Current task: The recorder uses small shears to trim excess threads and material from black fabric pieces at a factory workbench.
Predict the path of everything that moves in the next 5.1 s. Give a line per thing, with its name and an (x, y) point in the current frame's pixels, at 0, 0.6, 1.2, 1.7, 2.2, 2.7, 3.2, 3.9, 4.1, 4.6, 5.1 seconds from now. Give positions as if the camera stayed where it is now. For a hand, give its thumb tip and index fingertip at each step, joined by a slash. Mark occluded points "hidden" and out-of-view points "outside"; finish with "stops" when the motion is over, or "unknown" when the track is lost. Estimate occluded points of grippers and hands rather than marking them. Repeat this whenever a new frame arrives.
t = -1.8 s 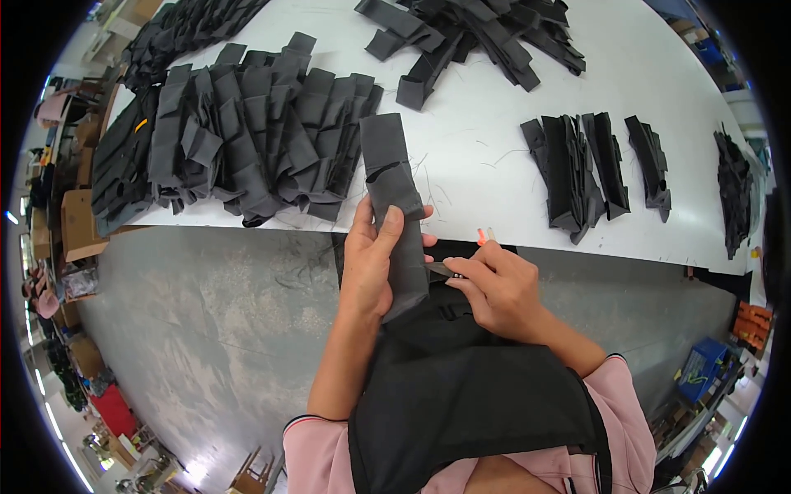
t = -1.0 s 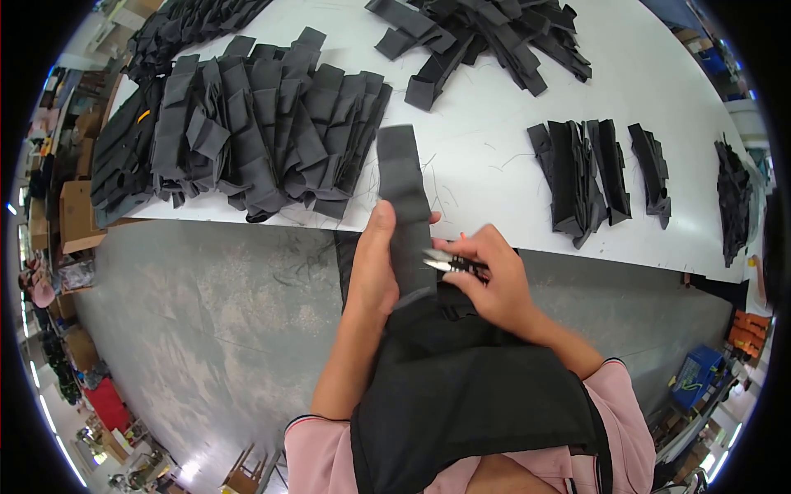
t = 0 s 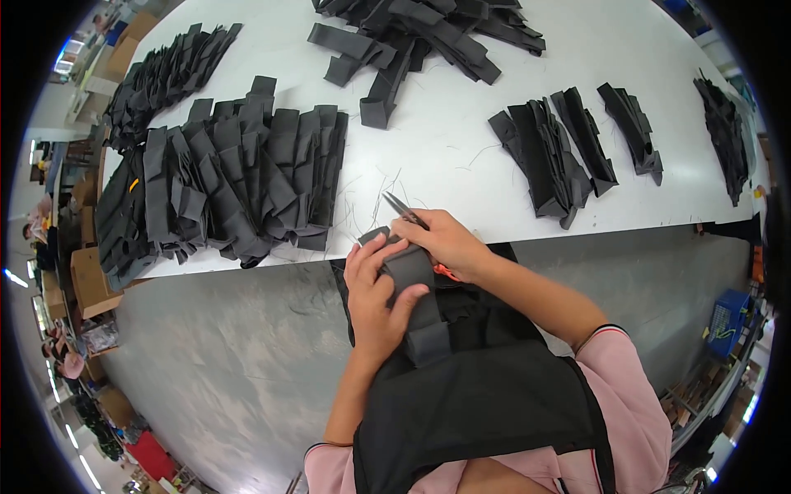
dark gray fabric strip: (413, 290) (411, 295) (412, 293) (417, 296) (393, 261) (400, 250) (395, 250) (402, 250) (401, 250) (404, 248) (394, 244)
small thread snips with orange cord: (412, 217) (451, 273) (457, 270) (444, 275) (451, 325) (445, 277) (461, 257) (458, 262) (450, 268) (451, 261) (434, 267)
left hand: (430, 288)/(404, 277) (419, 299)/(410, 261) (435, 316)/(414, 263) (442, 322)/(423, 269) (366, 224)/(378, 219) (399, 268)/(386, 244) (396, 266)/(396, 262) (399, 272)/(404, 281) (401, 271)/(401, 284) (409, 271)/(408, 277) (417, 269)/(411, 273)
right hand: (396, 232)/(392, 238) (450, 284)/(444, 262) (457, 282)/(451, 260) (449, 285)/(441, 267) (443, 323)/(423, 290) (437, 274)/(421, 264) (451, 267)/(450, 244) (449, 277)/(446, 255) (453, 276)/(452, 257) (452, 269)/(448, 250) (440, 276)/(437, 257)

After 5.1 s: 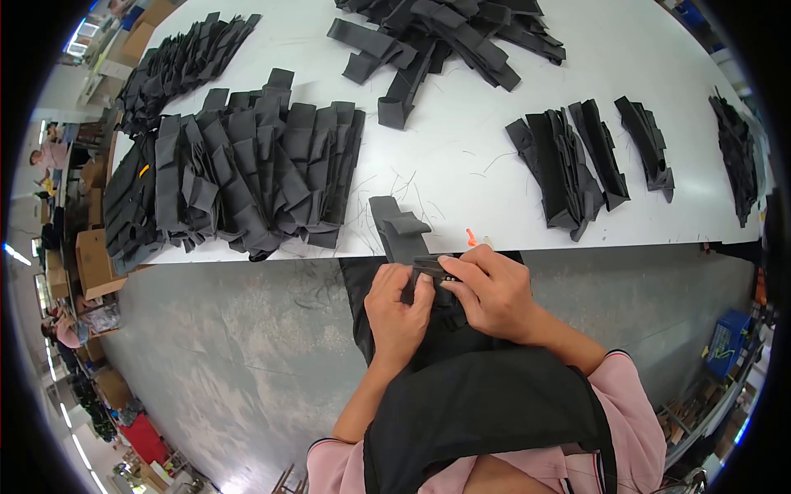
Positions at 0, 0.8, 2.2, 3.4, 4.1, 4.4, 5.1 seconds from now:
dark gray fabric strip: (405, 247) (409, 246) (419, 272) (411, 282) (422, 285) stops
small thread snips with orange cord: (445, 273) (466, 275) (443, 237) (468, 299) (450, 306) (462, 295) (448, 306)
left hand: (427, 273)/(421, 277) (430, 276)/(423, 280) (407, 260)/(427, 256) (399, 258)/(406, 257) (408, 266)/(416, 262) stops
right hand: (450, 282)/(448, 263) (456, 283)/(457, 261) (419, 257)/(425, 257) (463, 308)/(461, 288) (462, 311)/(451, 294) (459, 308)/(460, 289) (452, 316)/(452, 300)

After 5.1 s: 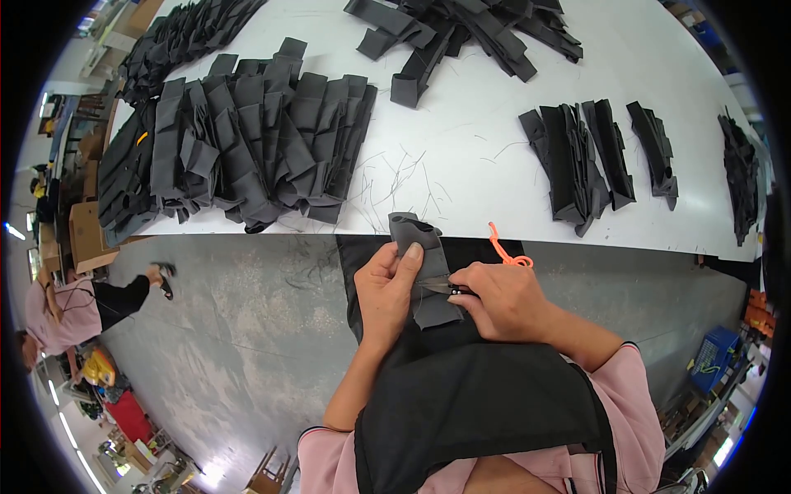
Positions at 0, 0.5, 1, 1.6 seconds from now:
dark gray fabric strip: (428, 269) (430, 271) (419, 261) (425, 251)
small thread snips with orange cord: (454, 289) (458, 292) (473, 280) (494, 244)
left hand: (415, 244)/(422, 243) (417, 246)/(424, 250) (403, 237)/(415, 231) (388, 220)/(411, 226)
right hand: (456, 300)/(459, 283) (455, 301)/(459, 286) (468, 290)/(475, 269) (482, 254)/(491, 232)

